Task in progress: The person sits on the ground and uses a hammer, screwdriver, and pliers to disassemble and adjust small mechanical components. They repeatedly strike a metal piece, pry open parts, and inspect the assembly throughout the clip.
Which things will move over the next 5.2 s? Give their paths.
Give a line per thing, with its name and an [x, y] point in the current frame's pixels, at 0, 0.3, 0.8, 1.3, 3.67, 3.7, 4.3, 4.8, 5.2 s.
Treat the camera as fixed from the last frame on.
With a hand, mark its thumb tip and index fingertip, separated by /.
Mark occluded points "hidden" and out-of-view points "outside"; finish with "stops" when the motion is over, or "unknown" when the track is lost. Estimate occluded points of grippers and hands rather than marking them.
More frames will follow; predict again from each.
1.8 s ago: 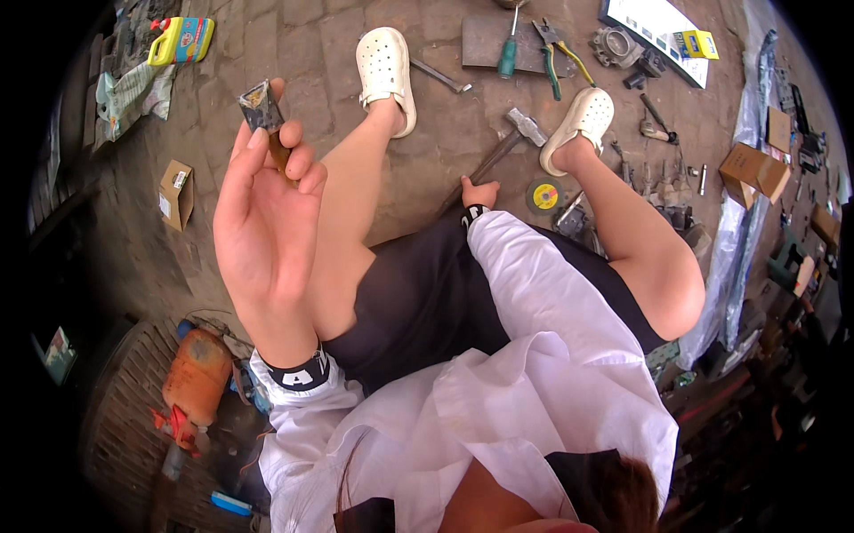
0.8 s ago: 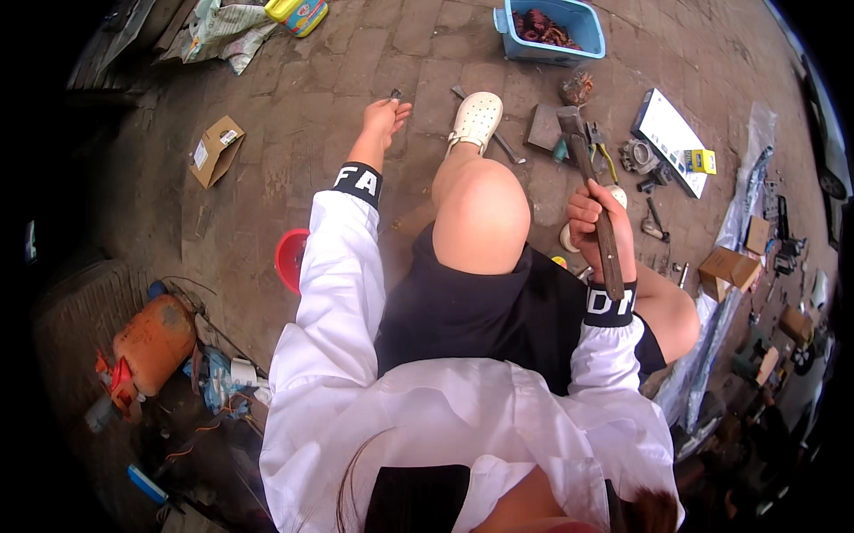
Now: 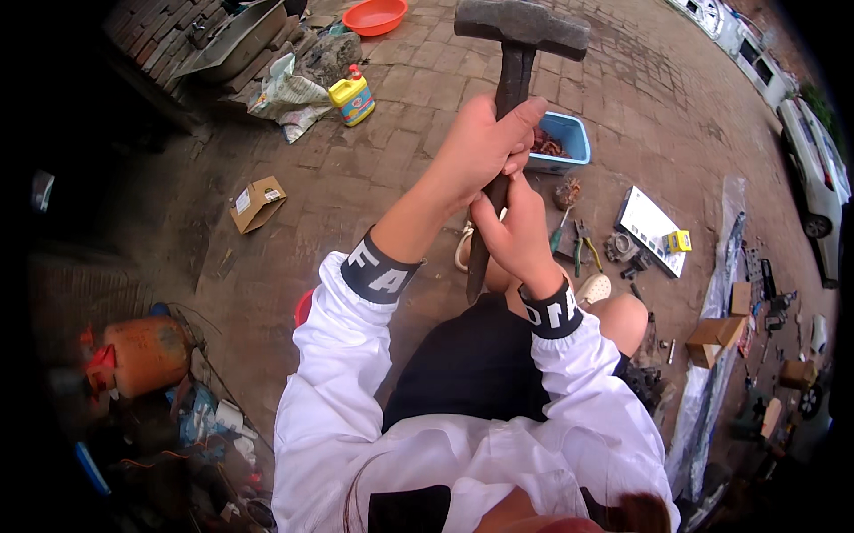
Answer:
sledge hammer with dark handle: [511, 100] [464, 189] [473, 278] [471, 293] [460, 315] [460, 315] [421, 344] [301, 408] [300, 428]
left hand: [544, 103]/[521, 133] [474, 204]/[473, 197] [471, 304]/[474, 285] [482, 313]/[476, 274] [461, 325]/[441, 301] [458, 323]/[438, 299] [459, 347]/[450, 315] [390, 347]/[371, 334] [356, 402]/[344, 381]
right hand: [470, 196]/[483, 177] [557, 204]/[577, 153] [503, 283]/[516, 232] [546, 268]/[538, 241] [531, 288]/[534, 281] [529, 287]/[533, 282] [504, 286]/[502, 274] [446, 325]/[451, 314] [380, 409]/[374, 400]

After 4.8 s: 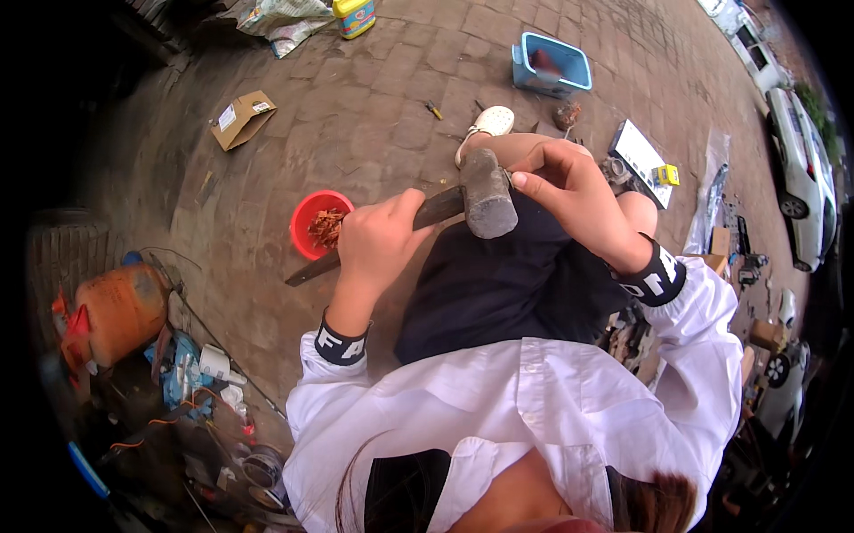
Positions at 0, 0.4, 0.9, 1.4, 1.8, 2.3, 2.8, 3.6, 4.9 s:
sledge hammer with dark handle: [440, 209] [380, 288] [396, 294] [377, 215] [362, 175] [375, 108] [446, 109] [436, 131] [452, 130]
green-handled screwdriver: [568, 140] [568, 140] [568, 140] [568, 140] [568, 140] [568, 140] [568, 140] [598, 186] hidden
left hand: [434, 223]/[415, 206] [394, 291]/[380, 265] [384, 281]/[367, 258] [351, 224]/[325, 207] [336, 202]/[324, 177] [404, 121]/[388, 114] [451, 118]/[443, 125] [443, 147]/[430, 146] [545, 148]/[548, 144]
right hand: [517, 180]/[518, 172] [466, 264]/[464, 249] [475, 279]/[473, 257] [467, 180]/[480, 169] [440, 114]/[441, 115] [594, 86]/[581, 84] [553, 170]/[557, 178] [569, 210]/[597, 213] [559, 159]/[563, 161]

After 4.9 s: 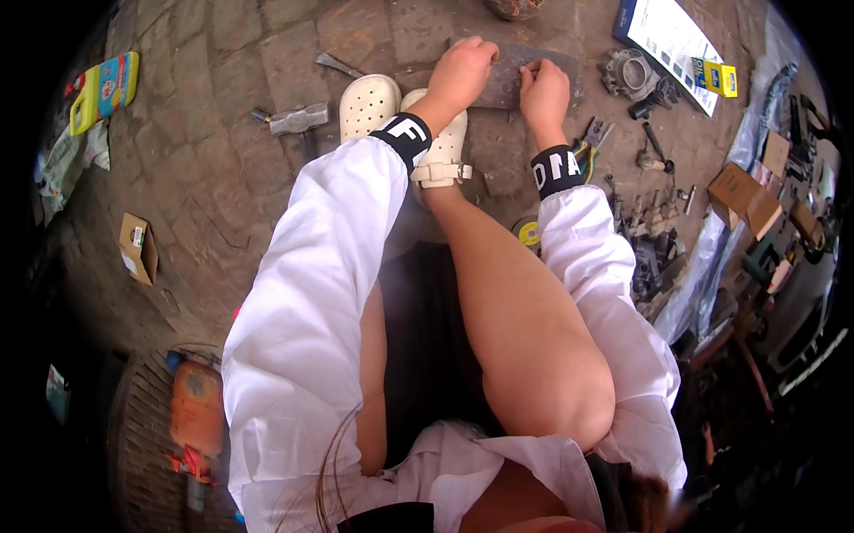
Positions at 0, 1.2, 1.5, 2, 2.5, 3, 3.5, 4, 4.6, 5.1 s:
thin copper wire strands: hidden [448, 97] [440, 87] [446, 82] [454, 96] [459, 90] [463, 87] [460, 99] [442, 81] [468, 84]
left hand: [490, 65]/[493, 56] [443, 110]/[443, 111] [438, 97]/[439, 99] [444, 88]/[447, 88] [446, 86]/[453, 86] [448, 82]/[457, 84] [450, 81]/[457, 85] [455, 103]/[460, 104] [435, 87]/[441, 91] [449, 78]/[462, 82]
right hand: [523, 69]/[532, 70] [500, 80]/[512, 70] [498, 75]/[505, 62] [478, 83]/[475, 95] [462, 102]/[469, 91] [463, 85]/[459, 75] [468, 80]/[463, 75] [466, 90]/[458, 87] [488, 65]/[493, 60] [477, 80]/[461, 87]

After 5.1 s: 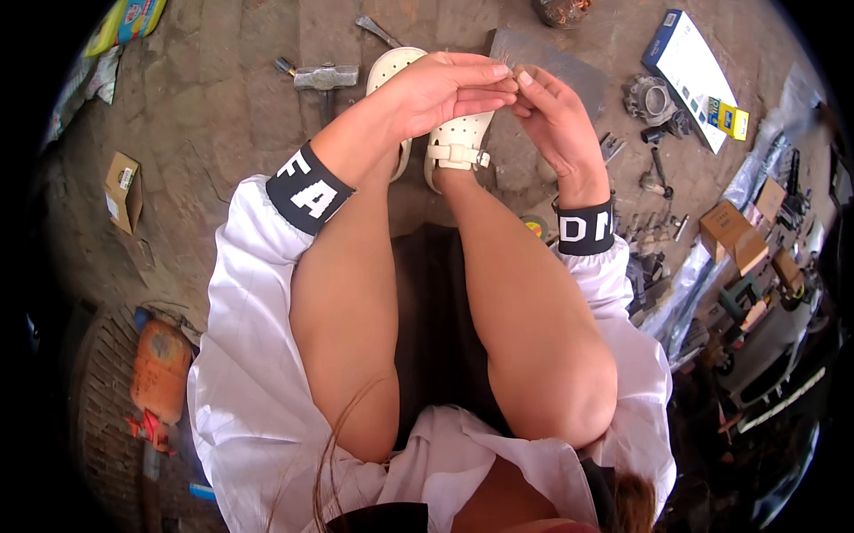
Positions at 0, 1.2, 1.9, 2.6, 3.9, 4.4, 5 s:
thin copper wire strands: [515, 75] [597, 472] [603, 497] [569, 477] [546, 469] [561, 479] [571, 493]
left hand: [500, 64]/[508, 72] [584, 484]/[579, 460] [574, 501]/[588, 510] [554, 490]/[551, 474] [553, 485]/[509, 474] [533, 481]/[543, 485] [542, 503]/[541, 489]
right hand: [526, 73]/[507, 76] [604, 442]/[608, 504] [626, 491]/[598, 489] [585, 458]/[591, 483] [573, 450]/[577, 466] [561, 483]/[577, 465] [593, 496]/[550, 476]

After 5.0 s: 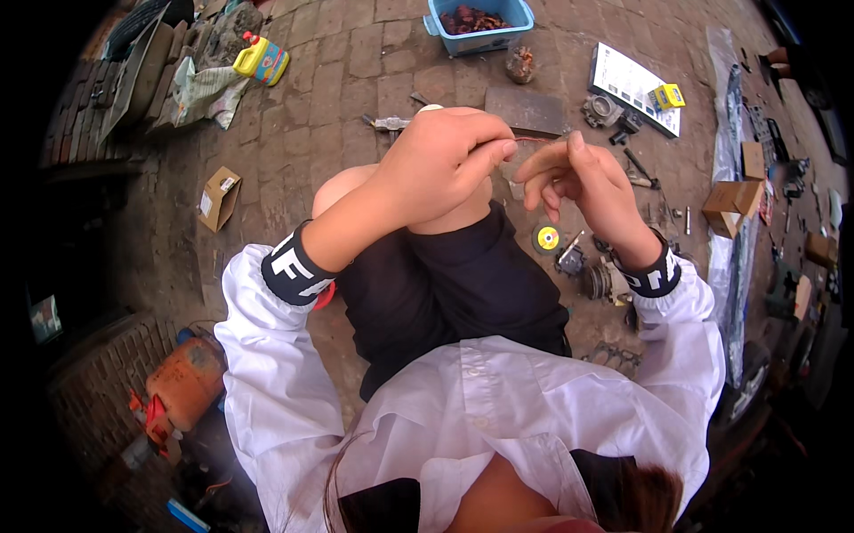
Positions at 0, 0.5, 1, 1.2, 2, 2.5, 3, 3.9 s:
thin copper wire strands: [531, 139] [526, 157] [524, 162] [524, 142] [531, 165] [515, 161] [517, 120] hidden
left hand: [513, 149]/[508, 144] [510, 162]/[507, 182] [486, 178]/[506, 159] [503, 151]/[505, 138] [498, 174]/[516, 157] [477, 153]/[504, 133] [423, 122]/[425, 96] [383, 192]/[379, 186]
right hand: [560, 149]/[528, 170] [541, 163]/[551, 145] [543, 154]/[545, 190] [564, 121]/[528, 161] [551, 158]/[554, 193] [533, 160]/[560, 197] [537, 113]/[526, 129] [516, 66]/[544, 40]

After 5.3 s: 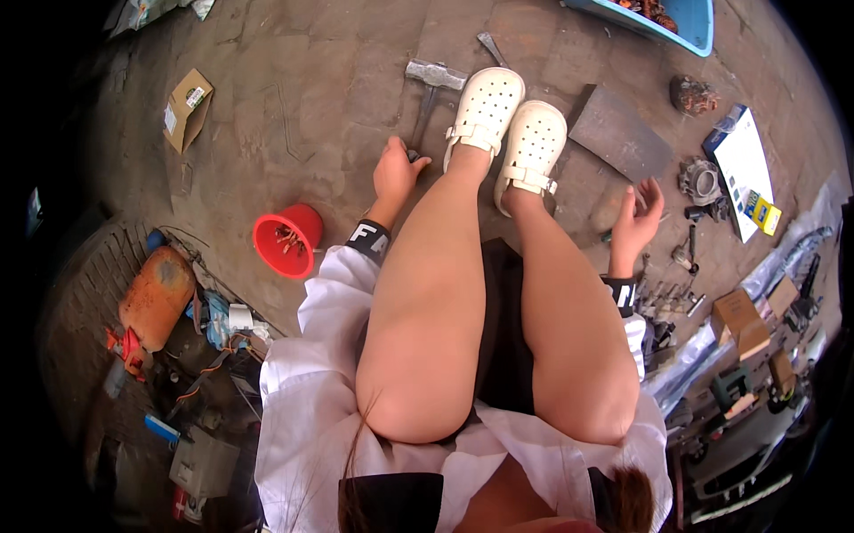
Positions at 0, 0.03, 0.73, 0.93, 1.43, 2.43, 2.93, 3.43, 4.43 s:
sledge hammer with dark handle: [426, 107] [426, 107] [437, 87] [473, 103] hidden [697, 519] [743, 311] [636, 211] [623, 180]
small brass piece with dark block end: [412, 155] [413, 159] [404, 95] [368, 100] [524, 122] [665, 111] [615, 136] [617, 141] [579, 177]
left hand: [424, 153]/[403, 149] [423, 157]/[403, 155] [417, 98]/[404, 92] [385, 61]/[417, 64] [467, 149]/[490, 58] [655, 131]/[661, 96] [604, 134]/[605, 124] [607, 139]/[612, 121] [554, 202]/[553, 180]
right hand: [636, 187]/[658, 179] [631, 192]/[650, 183] [407, 70]/[405, 81] [453, 71]/[456, 76] unknown

